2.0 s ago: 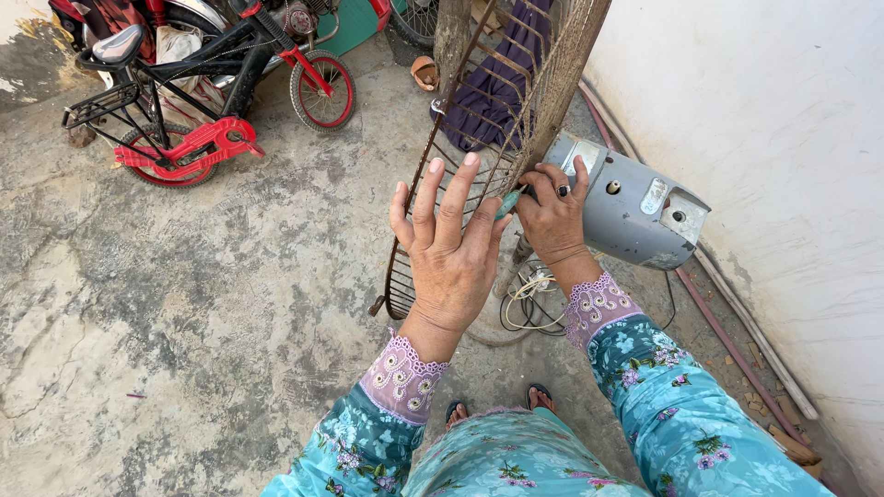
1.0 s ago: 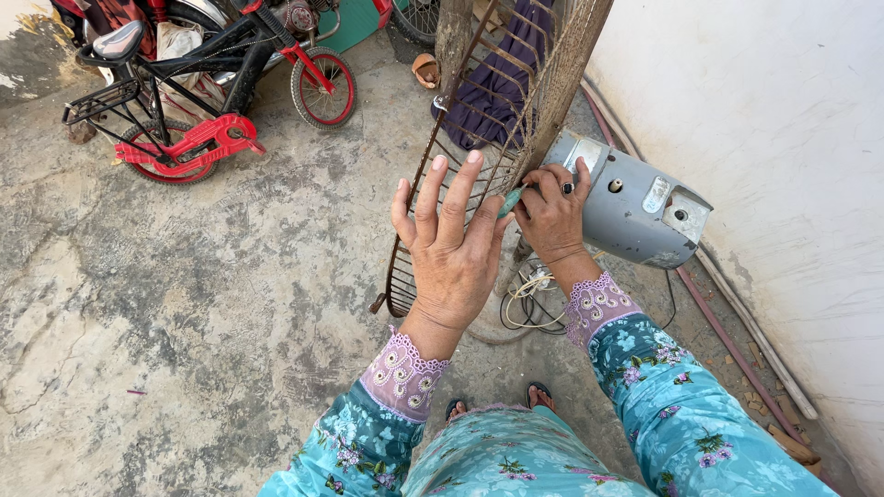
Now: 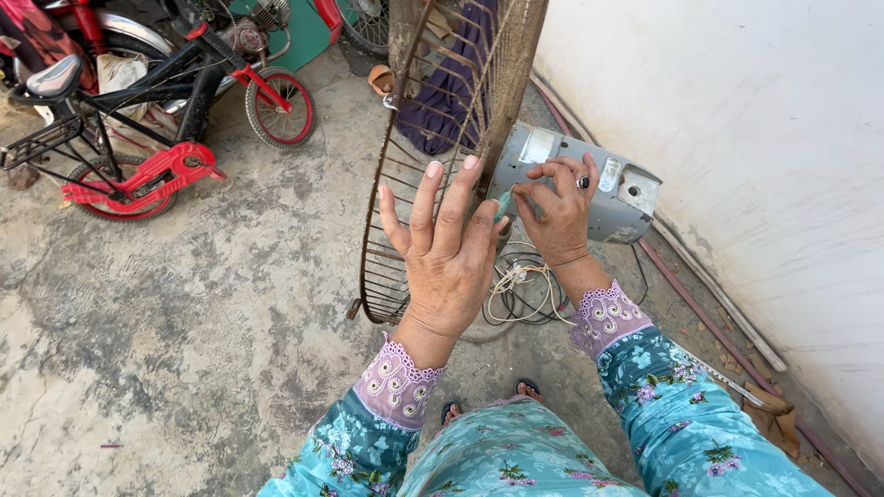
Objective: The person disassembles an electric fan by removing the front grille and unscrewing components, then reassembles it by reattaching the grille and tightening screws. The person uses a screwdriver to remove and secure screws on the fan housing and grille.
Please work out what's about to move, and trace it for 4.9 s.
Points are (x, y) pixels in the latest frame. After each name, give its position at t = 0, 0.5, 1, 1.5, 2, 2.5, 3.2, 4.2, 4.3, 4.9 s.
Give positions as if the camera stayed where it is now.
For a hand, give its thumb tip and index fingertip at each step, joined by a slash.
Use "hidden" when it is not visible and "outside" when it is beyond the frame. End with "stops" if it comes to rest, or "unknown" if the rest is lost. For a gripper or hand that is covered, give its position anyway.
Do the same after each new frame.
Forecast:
green-handled screwdriver: (503, 204) (555, 224) (669, 312) outside outside outside outside outside outside outside
small dark screw: (514, 188) (565, 209) (696, 305) outside outside outside outside outside outside outside
left hand: (502, 223)/(493, 208) (551, 242)/(542, 229) (657, 326)/(656, 310) outside outside outside outside outside outside outside
right hand: (516, 198)/(518, 193) (564, 222)/(568, 219) (690, 314)/(695, 318) outside outside outside outside outside outside outside

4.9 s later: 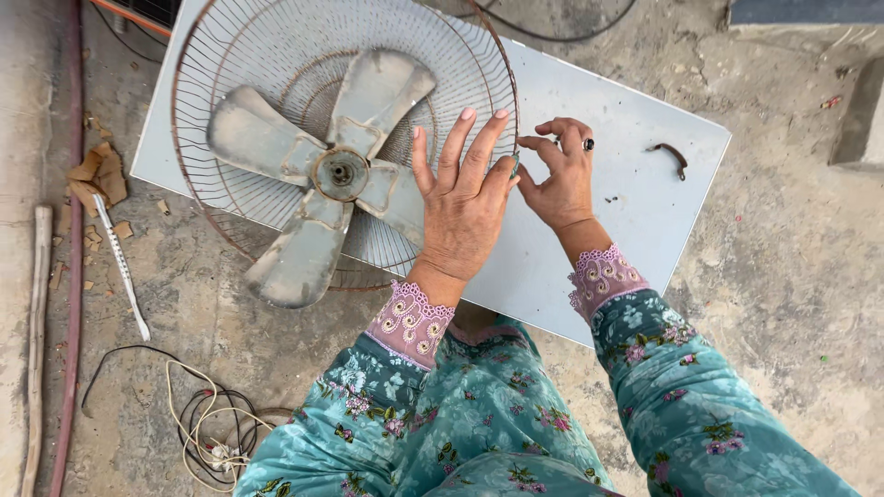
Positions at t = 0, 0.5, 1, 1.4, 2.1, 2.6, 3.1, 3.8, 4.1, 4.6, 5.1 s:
green-handled screwdriver: (514, 163) (405, 208) (176, 359) outside outside outside outside outside outside outside outside
left hand: (516, 180)/(507, 171) (413, 223)/(396, 213) (197, 382)/(177, 385) outside outside outside outside outside outside outside outside
right hand: (520, 169)/(520, 144) (410, 217)/(396, 191) (227, 349)/(183, 353) outside outside outside outside outside outside outside outside

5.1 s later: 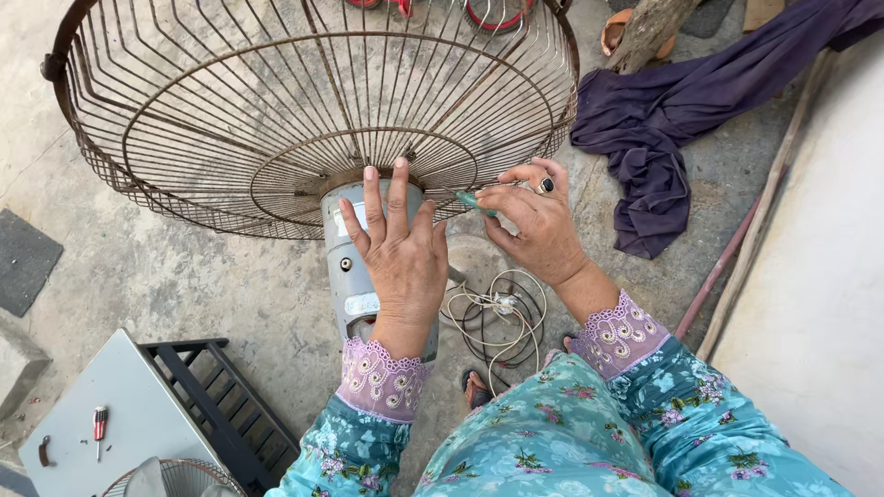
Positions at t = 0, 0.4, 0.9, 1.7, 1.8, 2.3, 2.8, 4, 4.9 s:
green-handled screwdriver: (470, 202) (451, 197) (449, 196) stops
left hand: (444, 226)/(432, 210) (441, 218)/(439, 201) (431, 209)/(438, 192) (436, 197)/(436, 186) (436, 197)/(437, 186) (435, 200)/(434, 192) (428, 200)/(435, 180) (428, 201)/(432, 190) (433, 201)/(431, 188)
right hand: (486, 219)/(481, 206) (476, 214)/(470, 208) (466, 206)/(468, 200) (463, 200)/(466, 165) (465, 200)/(466, 165) (462, 200)/(468, 161) (464, 198)/(469, 163) (456, 206)/(473, 157) (459, 195)/(471, 164)

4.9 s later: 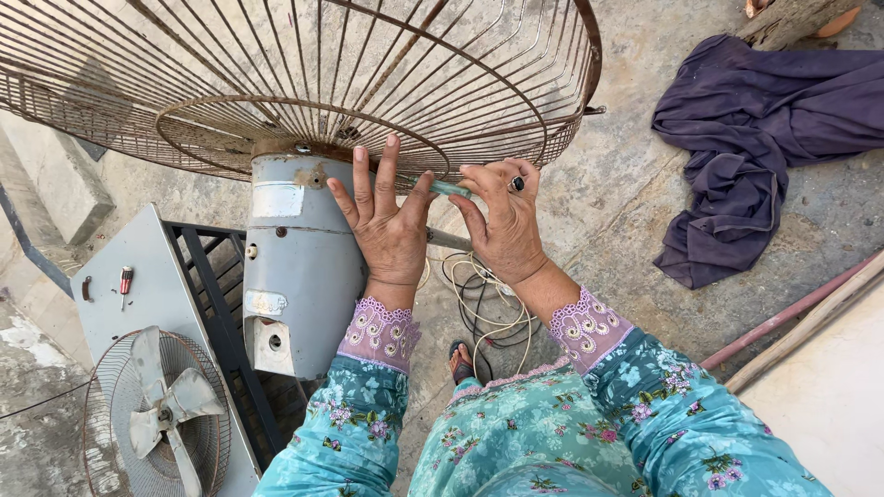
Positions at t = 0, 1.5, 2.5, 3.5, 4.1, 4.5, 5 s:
right hand: (454, 199)/(465, 165) (457, 190)/(463, 171) (451, 189)/(454, 175) (459, 179)/(477, 162) (459, 185)/(475, 166) (459, 192)/(464, 184) (461, 195)/(464, 188)

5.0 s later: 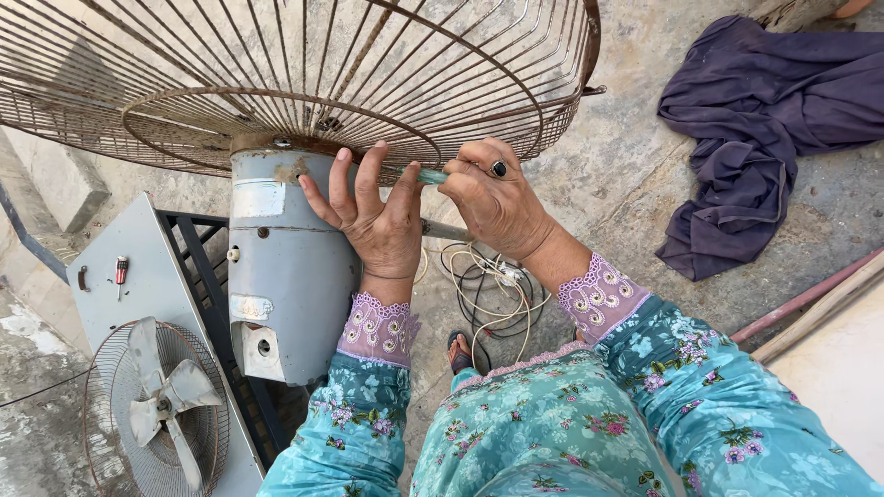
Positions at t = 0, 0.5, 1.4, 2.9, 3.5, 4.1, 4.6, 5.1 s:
green-handled screwdriver: (430, 177) (433, 174) (437, 171) (439, 169) (438, 171) (429, 174) (430, 180) (414, 190)
left hand: (421, 176)/(419, 173) (419, 174)/(419, 165) (428, 176)/(425, 166) (426, 174)/(424, 163) (425, 172)/(421, 162) (413, 176)/(415, 164) (417, 183)/(416, 169) (403, 191)/(398, 181)
right hand: (447, 192)/(449, 186) (439, 187)/(444, 157) (442, 180)/(450, 158) (439, 181)/(457, 139) (440, 186)/(461, 147) (403, 184)/(400, 177) (410, 176)/(406, 179) (416, 180)/(415, 184)

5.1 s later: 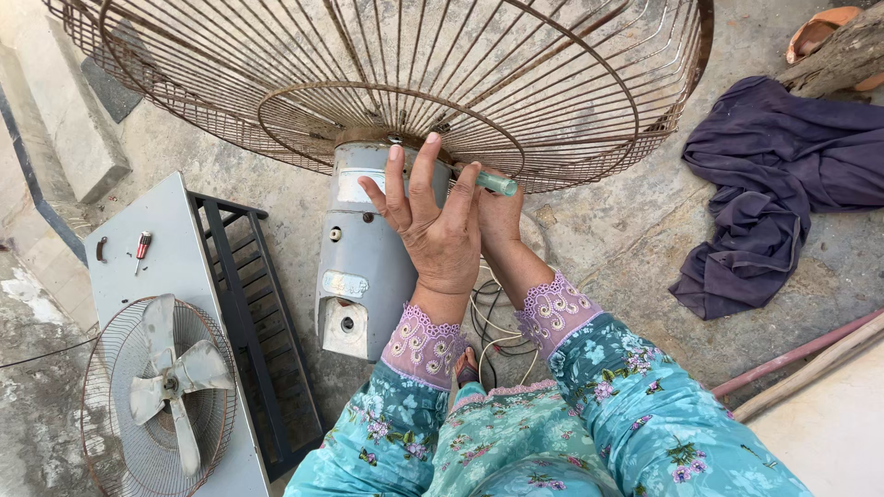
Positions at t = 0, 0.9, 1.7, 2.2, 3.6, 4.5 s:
green-handled screwdriver: (492, 182) (410, 351) outside outside outside outside
small dark screw: hidden (457, 305) outside outside outside outside
left hand: (478, 182)/(480, 170) (404, 357)/(395, 352) outside outside outside outside
right hand: (465, 179)/(463, 182) (459, 314)/(464, 299) outside outside outside outside

